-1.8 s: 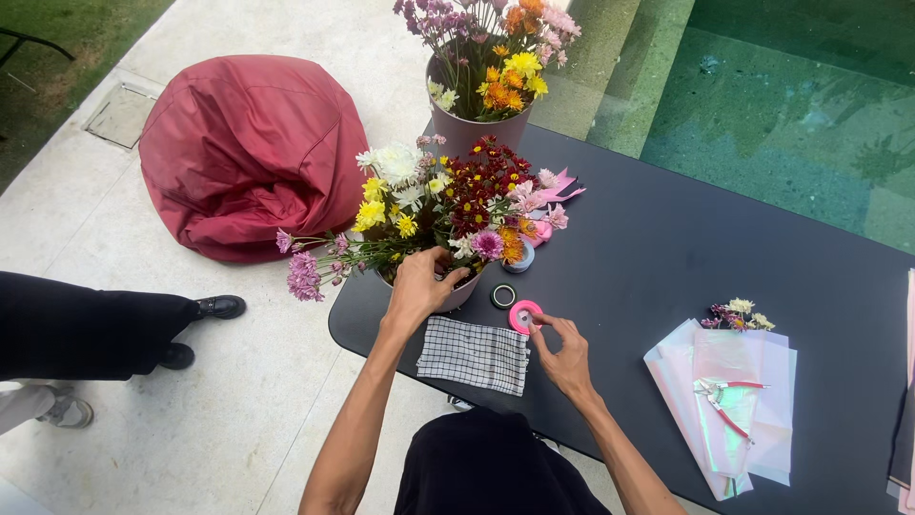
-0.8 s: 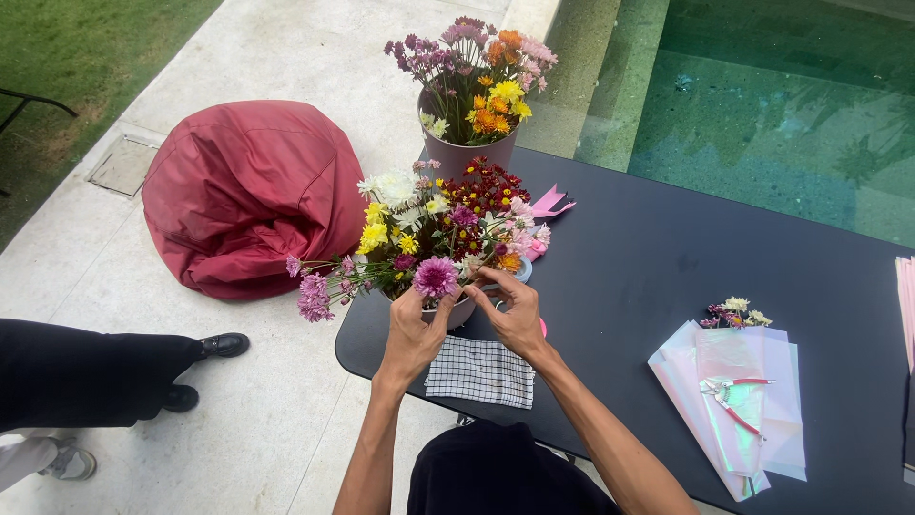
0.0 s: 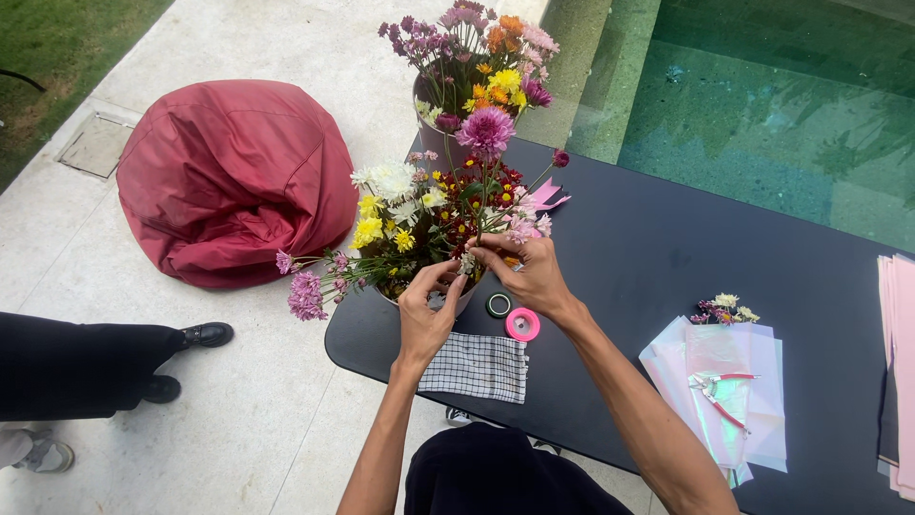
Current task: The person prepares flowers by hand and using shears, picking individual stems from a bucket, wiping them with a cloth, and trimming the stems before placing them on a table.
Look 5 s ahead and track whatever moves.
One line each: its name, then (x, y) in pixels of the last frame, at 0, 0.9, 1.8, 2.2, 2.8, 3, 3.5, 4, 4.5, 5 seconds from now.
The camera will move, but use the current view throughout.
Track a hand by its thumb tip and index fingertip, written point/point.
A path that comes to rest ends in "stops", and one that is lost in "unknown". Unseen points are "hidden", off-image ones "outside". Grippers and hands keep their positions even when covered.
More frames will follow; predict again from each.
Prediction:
purple chrysanthemum stem with buds: (482, 200) (357, 282) (442, 332) (430, 337) (449, 317) (450, 321) (448, 334) (441, 329) (431, 325) (425, 316)
left hand: (463, 276)/(460, 257) (435, 287)/(448, 284) (480, 318)/(490, 311) (460, 332)/(471, 328) (516, 311)/(523, 311) (511, 318)/(522, 319) (485, 327)/(496, 326) (475, 321)/(488, 321) (467, 317)/(480, 317) (457, 310)/(470, 309)
right hand: (472, 247)/(467, 239) (524, 312)/(517, 295) (575, 305)/(606, 286) (521, 347)/(561, 314) (578, 321)/(581, 309) (581, 329)/(588, 313) (560, 342)/(572, 314) (532, 353)/(555, 314) (526, 351)/(546, 313) (504, 380)/(536, 365)

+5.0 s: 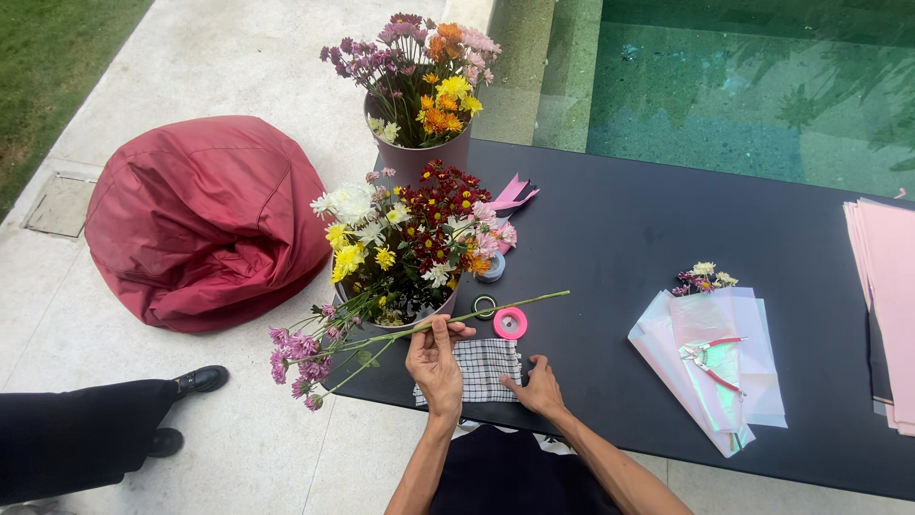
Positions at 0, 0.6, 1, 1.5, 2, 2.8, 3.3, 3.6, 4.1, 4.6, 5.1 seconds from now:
purple chrysanthemum stem with buds: (406, 332) (410, 331) (429, 349) (458, 385) (468, 380) (465, 352) (455, 337) (445, 339) (426, 347) (429, 346) (425, 338)
black and white checked cloth: (479, 370) (525, 342) (529, 312) (537, 320) (556, 318) (577, 311) (578, 309) (577, 312) (600, 318) (547, 328) (566, 349)
left hand: (437, 320)/(451, 318) (441, 319)/(452, 313) (464, 329)/(476, 325) (495, 359)/(504, 352) (503, 360)/(512, 352) (518, 336)/(526, 327) (524, 324)/(529, 315) (519, 326)/(522, 319) (479, 336)/(485, 331) (504, 333)/(504, 326) (491, 324)/(493, 318)
right hand: (501, 379)/(531, 360) (538, 350)/(528, 329) (573, 343)/(556, 316) (542, 333)/(542, 324) (571, 326)/(570, 314) (593, 316)/(594, 305) (590, 315)/(599, 304) (589, 313)/(598, 303) (626, 316)/(629, 305) (575, 329)/(579, 320) (581, 333)/(573, 330)

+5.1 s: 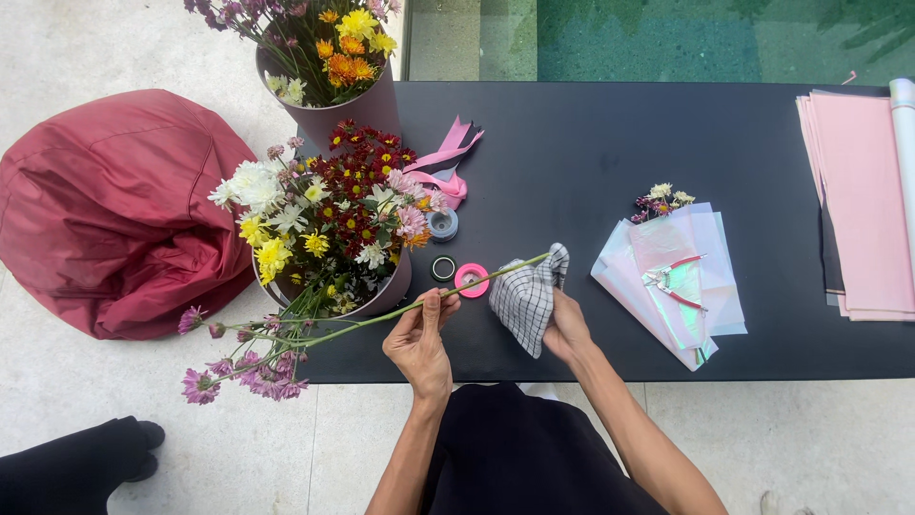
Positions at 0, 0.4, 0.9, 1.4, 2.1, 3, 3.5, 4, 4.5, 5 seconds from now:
purple chrysanthemum stem with buds: (365, 323) (373, 328) (373, 330) (373, 328) (350, 326) (345, 328) (344, 325) (346, 322) (355, 323) (559, 138)
black and white checked cloth: (528, 296) (519, 328) stops
red-handled shears: (672, 279) (672, 279) (669, 279) (655, 303) (528, 305) (518, 295) (519, 298) (520, 294) (545, 314) (564, 298)
left hand: (434, 296)/(436, 289) (437, 292)/(443, 283) (430, 305)/(436, 295) (435, 298)/(440, 289) (418, 302)/(427, 296) (418, 302)/(426, 297) (419, 302)/(427, 299) (419, 301)/(428, 296) (439, 309)/(447, 306) (557, 233)/(559, 225)
right hand: (538, 280)/(530, 279) (625, 303)/(625, 296) (672, 300)/(668, 264) (647, 301)/(633, 287) (517, 317)/(502, 285) (502, 289)/(496, 292) (504, 293)/(507, 313) (509, 294)/(523, 326) (516, 308)/(529, 303) (537, 291)/(531, 284)

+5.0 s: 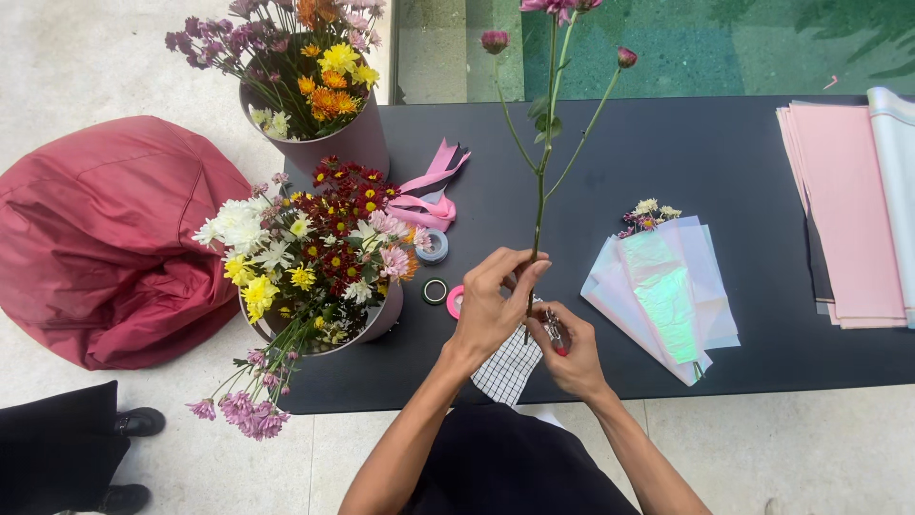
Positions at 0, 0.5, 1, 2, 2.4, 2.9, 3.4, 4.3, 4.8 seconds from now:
leafy light pink chrysanthemum stem: (279, 358) (279, 358) (279, 358) (279, 358) (279, 358) (279, 358) (278, 348) (109, 415) (197, 413)
red-handled shears: (553, 330) (561, 248) (557, 246) (560, 262) (516, 340) (353, 348) (439, 370) (434, 377) (430, 429)
left hand: (543, 266)/(545, 258) (515, 361)/(510, 338) (515, 375)/(513, 345) (514, 380)/(511, 351) (427, 363)/(430, 354) (308, 364)/(303, 356) (302, 323)/(299, 328) (94, 439)/(98, 428) (136, 463)/(150, 443)
right hand: (528, 320)/(521, 313) (555, 252)/(553, 250) (555, 254)/(553, 250) (544, 257)/(552, 258) (496, 339)/(500, 327) (369, 346)/(330, 331) (410, 383)/(425, 351) (435, 438)/(404, 344) (374, 357)/(341, 335)

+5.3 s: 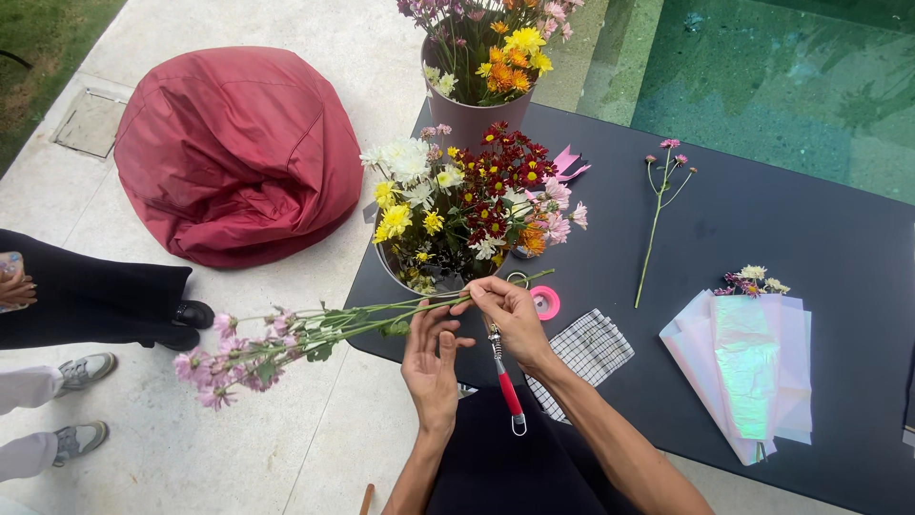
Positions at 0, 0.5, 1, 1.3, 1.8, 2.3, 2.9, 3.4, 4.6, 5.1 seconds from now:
leafy light pink chrysanthemum stem: (375, 318) (345, 335) (327, 343) (324, 342) (325, 342) (331, 333) (332, 329) (329, 335) (318, 356) (324, 375)
red-handled shears: (502, 372) (493, 371) (476, 352) (481, 368) (470, 381) (471, 380) (473, 377) (472, 377) (516, 349) (498, 334)
left hand: (446, 332)/(429, 302) (367, 309)/(391, 302) (371, 307)/(394, 304) (379, 301)/(402, 299) (392, 292)/(411, 290) (402, 286)/(421, 285) (404, 285)/(422, 283) (402, 287)/(419, 285) (383, 299)/(400, 295) (371, 318)/(389, 309)
right hand: (471, 287)/(460, 295) (489, 291)/(484, 285) (454, 273)/(447, 309) (460, 296)/(464, 256) (440, 322)/(443, 264) (458, 311)/(464, 262) (456, 310)/(453, 271) (462, 306)/(470, 257) (550, 293)/(519, 302) (506, 322)/(506, 326)

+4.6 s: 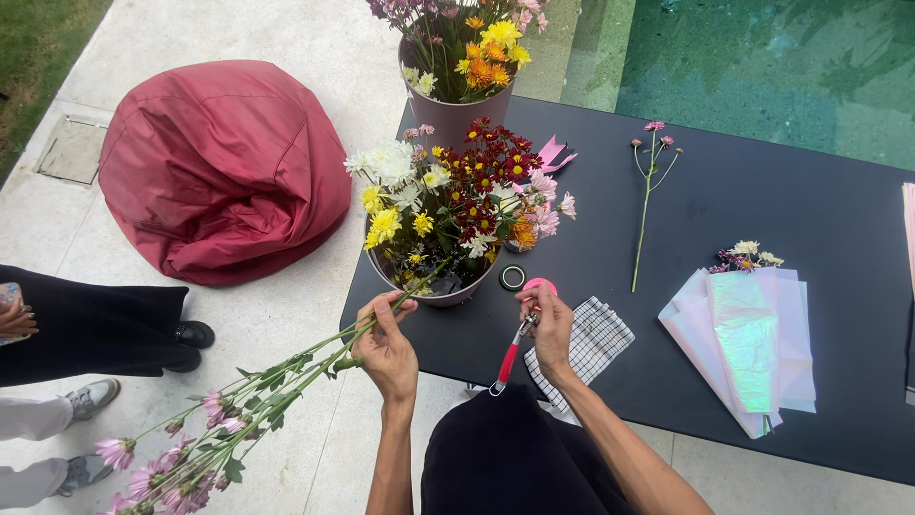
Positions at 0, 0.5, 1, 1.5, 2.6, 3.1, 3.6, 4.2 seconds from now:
leafy light pink chrysanthemum stem: (317, 366) (324, 384) (340, 376) (368, 386) (506, 346) (513, 346) (509, 344) (490, 336)
black and white checked cloth: (586, 346) (586, 346) (586, 346) (590, 342) (646, 331) (636, 313) (633, 317) (656, 297)
red-handled shears: (516, 342) (498, 328) (489, 326) (505, 324) stops
left hand: (378, 303)/(396, 297) (367, 323)/(385, 313) (380, 331)/(394, 319) (403, 354)/(418, 341) (572, 320)/(592, 322) (580, 319)/(597, 313) (581, 323)/(597, 317) (547, 309)/(562, 302)
right hand: (546, 283)/(516, 294) (505, 315)/(505, 319) (495, 315)/(503, 316) (524, 325)/(549, 318) (668, 341)/(641, 318) (632, 298)/(623, 300) (634, 307)/(628, 307) (661, 282)/(655, 283)

